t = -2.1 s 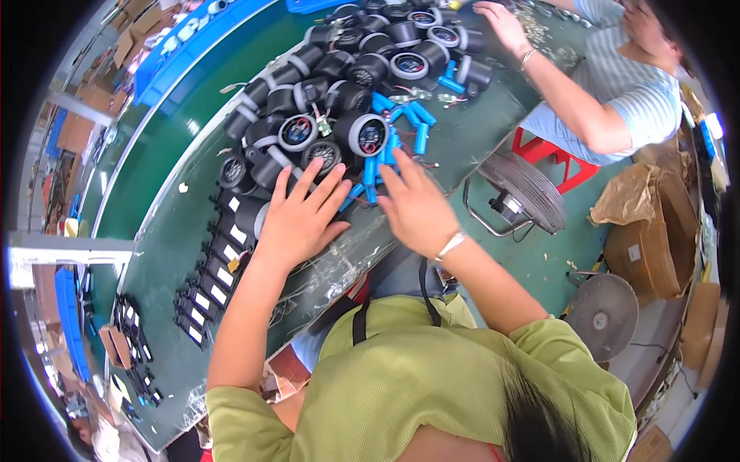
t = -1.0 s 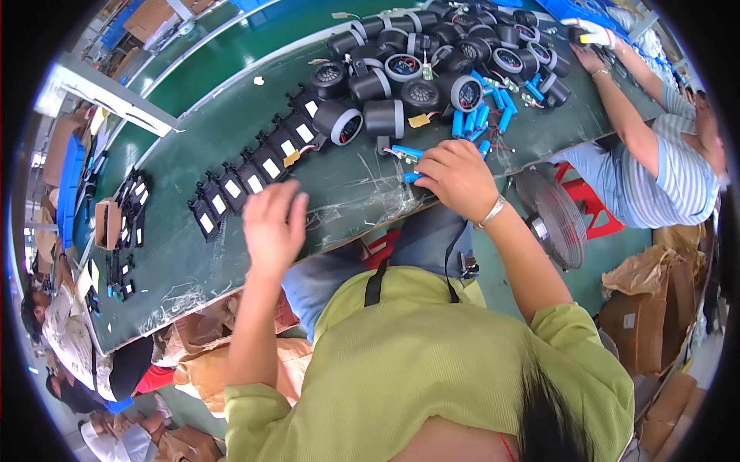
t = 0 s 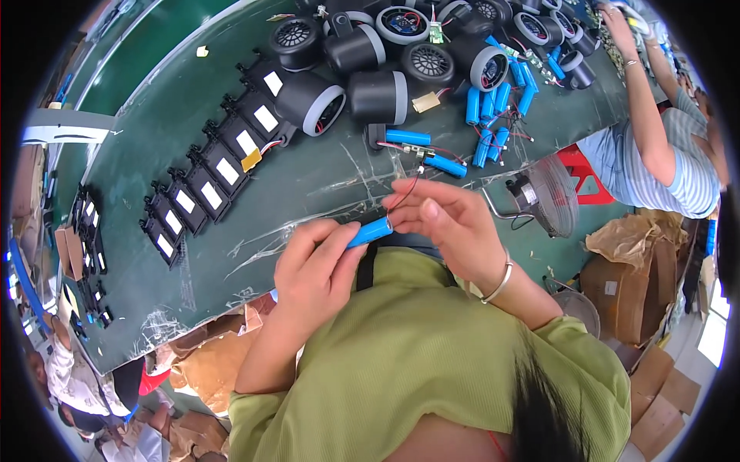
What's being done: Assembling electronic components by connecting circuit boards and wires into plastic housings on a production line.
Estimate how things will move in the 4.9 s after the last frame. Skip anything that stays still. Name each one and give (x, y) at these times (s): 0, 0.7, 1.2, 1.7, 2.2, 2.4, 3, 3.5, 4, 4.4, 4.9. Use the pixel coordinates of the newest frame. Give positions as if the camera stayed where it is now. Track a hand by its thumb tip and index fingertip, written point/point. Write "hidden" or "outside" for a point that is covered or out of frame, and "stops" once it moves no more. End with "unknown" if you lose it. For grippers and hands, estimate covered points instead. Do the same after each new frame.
black round housing with grey rim: (310, 104) (309, 105) (308, 122) (313, 181) (330, 168) (335, 164) (333, 191) (328, 178) (332, 179) (294, 189) (253, 338)
blue battery with wire: (370, 232) (396, 241) (378, 228) (371, 216) hidden hidden hidden hidden (365, 228) (318, 237) (229, 423)
left hand: (359, 245)/(355, 225) (273, 168)/(268, 146) (307, 196)/(304, 176) (308, 227)/(303, 213) (254, 216)/(254, 202) (281, 209)/(272, 192) (302, 227)/(303, 214) (316, 225)/(316, 213) (322, 255)/(332, 233) (283, 262)/(284, 243) (276, 402)/(256, 362)
right hand: (420, 203)/(394, 192) (403, 215)/(399, 205) (366, 211)/(359, 200) (342, 225)/(332, 218) (299, 240)/(305, 232) (304, 227)/(308, 217) (331, 233)/(328, 229) (337, 232)/(328, 222) (381, 212)/(368, 184) (341, 206)/(289, 174) (368, 344)/(292, 189)

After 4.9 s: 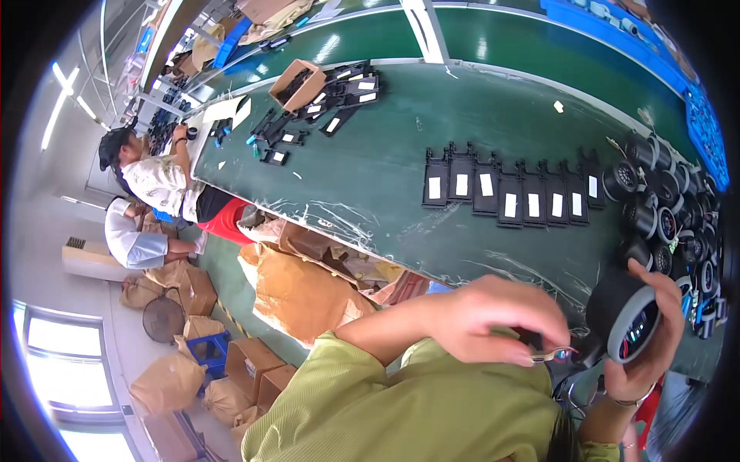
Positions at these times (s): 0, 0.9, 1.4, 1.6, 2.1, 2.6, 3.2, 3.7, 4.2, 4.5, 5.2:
black round housing with grey rim: (624, 318) (494, 111) (490, 106) (505, 62) (562, 48) (566, 57) stops
black round housing with grey rim: (620, 181) (620, 181) (620, 181) (620, 181) (620, 181) (642, 138) (573, 317) (559, 301) (565, 303) (565, 303) (583, 312)
blue battery with wire: (561, 355) (420, 191) (430, 177) (430, 143) (472, 89) (505, 49) stops
blue battery with wire: hidden hidden hidden hidden hidden hidden (646, 332) (646, 332) (646, 332) (648, 332) (653, 317)
black plastic cover with white pad: (435, 184) (435, 184) (437, 185) (442, 149) (491, 92) (535, 43) (535, 43) hidden hidden hidden hidden
left hand: (522, 370)/(563, 334) (421, 180)/(419, 171) (432, 182)/(424, 174) (433, 147)/(427, 141) (509, 40)/(505, 31) (564, 134)/(562, 123) (562, 249)/(567, 232) (553, 231)/(562, 221) (552, 253)/(559, 220) (556, 250)/(561, 224) (571, 275)/(573, 257)
right hand: (609, 366)/(662, 282) (493, 134)/(490, 86) (489, 127)/(486, 88) (499, 81)/(499, 50) (568, 54)/(577, 43) (638, 163)/(640, 113) (562, 349)/(580, 289) (659, 335)/(667, 331) (647, 354)/(655, 349) (657, 345)/(661, 346) (640, 342)/(638, 323)

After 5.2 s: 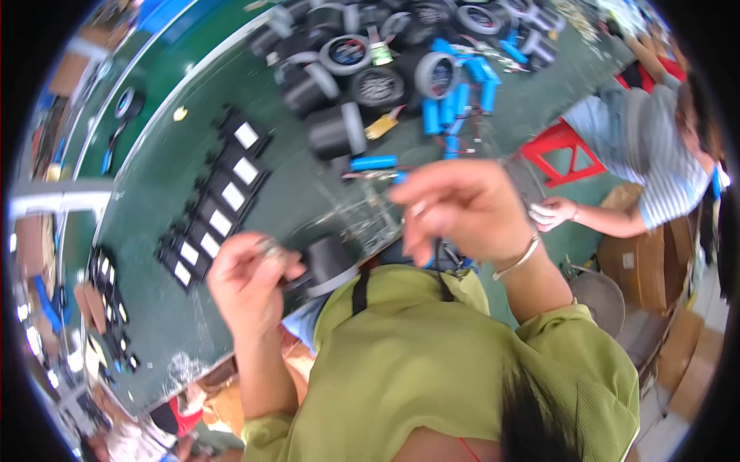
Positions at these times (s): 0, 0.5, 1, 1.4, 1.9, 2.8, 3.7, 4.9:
black round housing with grey rim: (327, 264) (312, 269) (315, 264) (317, 262) (305, 252) (312, 260) (307, 243) (313, 258)
blue battery with wire: (401, 179) (368, 192) (337, 204) (316, 213) (321, 226) hidden hidden (281, 233)
left hand: (275, 257)/(263, 240) (289, 257)/(276, 229) (300, 257)/(286, 234) (309, 260)/(294, 243) (300, 256)/(287, 244) (298, 258)/(287, 236) (284, 265)/(282, 257) (253, 296)/(251, 247)
right hand: (424, 218)/(398, 202) (317, 243)/(301, 233) (323, 237)/(311, 233) (331, 247)/(312, 242) (326, 254)/(317, 247) (330, 239)/(314, 235) (312, 270)/(299, 254) (344, 308)/(330, 224)

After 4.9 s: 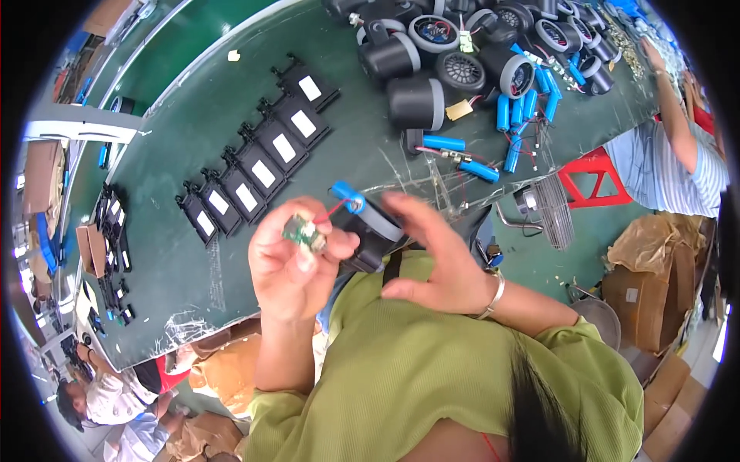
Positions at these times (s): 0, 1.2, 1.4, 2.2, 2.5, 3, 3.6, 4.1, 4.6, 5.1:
black round housing with grey rim: (372, 231) (471, 291) (323, 221) (183, 122) (210, 11) stops
black round housing with grey rim: (415, 103) (415, 103) (415, 103) (415, 103) (415, 103) (415, 103) (415, 103) (388, 174) (380, 167) (371, 165)
blue battery with wire: (348, 198) hidden hidden (202, 216) (178, 157) (159, 70) stops
blue battery with wire: (479, 170) (479, 170) (479, 170) (479, 170) (479, 170) (479, 170) (468, 169) (452, 167) hidden hidden
black plastic cover with white pad: (202, 219) (202, 219) (202, 219) (209, 223) (158, 100) (164, 64) stops
left hand: (305, 261)/(309, 208) (380, 292)/(386, 280) (305, 300)/(308, 286) (205, 213)/(198, 210) (152, 91)/(150, 91) (214, 118)/(216, 100) (412, 167)/(418, 152) (340, 209)/(338, 195) (354, 185)/(356, 168) (366, 196)/(368, 179)
right hand: (387, 288)/(389, 200) (428, 321)/(515, 254) (373, 253)/(317, 131) (188, 142)/(160, 111) (197, 23)/(216, 5) (401, 52)/(388, 35) (485, 196)/(483, 176) (457, 205)/(441, 194) (406, 180)/(399, 177) (396, 184)/(391, 176)

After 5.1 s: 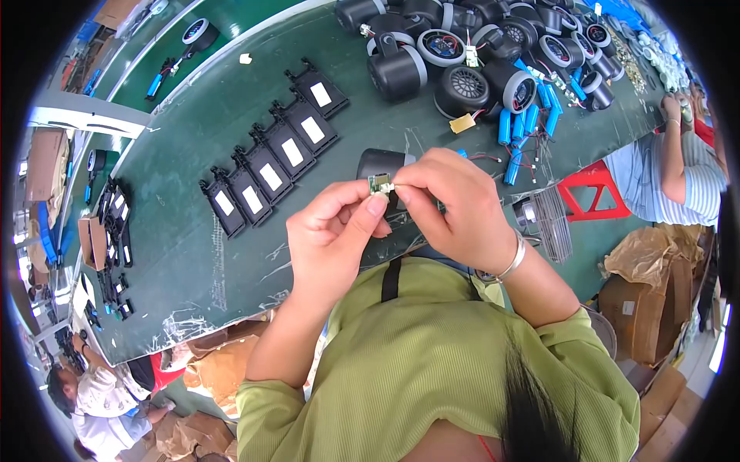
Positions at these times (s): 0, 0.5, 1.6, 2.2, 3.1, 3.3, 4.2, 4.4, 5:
black round housing with grey rim: (383, 171) (388, 177) (458, 249) (269, 341) (211, 93) (208, 26) outside stops
blue battery with wire: hidden hidden (333, 216) (330, 334) (205, 207) (172, 121) (236, 20) stops
blue battery with wire: (460, 154) (460, 154) (460, 154) (460, 154) (460, 154) (460, 154) (435, 173) (431, 186) (450, 214)
black plastic cover with white pad: (224, 204) (224, 204) (224, 204) (224, 204) (229, 210) (181, 122) (240, 18) stops
left hand: (375, 201)/(378, 185) (381, 209)/(381, 201) (330, 329)/(314, 242) (386, 345)/(399, 316) (223, 198)/(217, 195) (174, 115)/(169, 115) (411, 160)/(411, 138) (446, 164)/(437, 140) (447, 224)/(444, 205)
right hand: (405, 190)/(400, 183) (406, 221)/(402, 206) (442, 288)/(452, 201) (443, 317)/(522, 234) (221, 112)/(191, 79) (217, 22)/outside (459, 185)/(447, 166) (452, 205)/(441, 177) (491, 177)/(474, 165)

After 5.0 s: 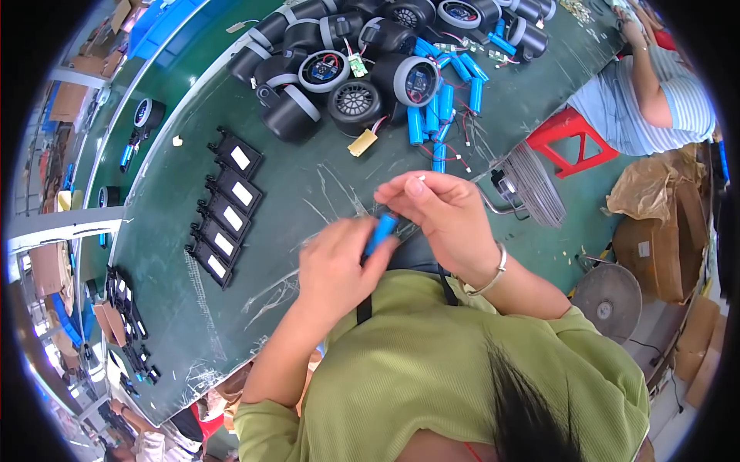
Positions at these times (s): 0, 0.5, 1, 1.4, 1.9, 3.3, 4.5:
black round housing with grey rim: (410, 81) (396, 120) (289, 236) (309, 248) (300, 237) (311, 250) (310, 237)
blue battery with wire: (380, 233) (441, 214) (371, 206) (361, 215) hidden (372, 229) (378, 201)
left hand: (383, 242)/(374, 226) (345, 171)/(346, 159) (274, 243)/(258, 211) (302, 243)/(288, 213) (300, 243)/(297, 232) (315, 250)/(306, 227) (327, 272)/(320, 244)
right hand: (407, 186)/(389, 178) (419, 186)/(410, 182) (353, 187)/(338, 183) (323, 226)/(315, 221) (327, 234)/(309, 231) (336, 239)/(329, 233) (348, 255)/(338, 248)

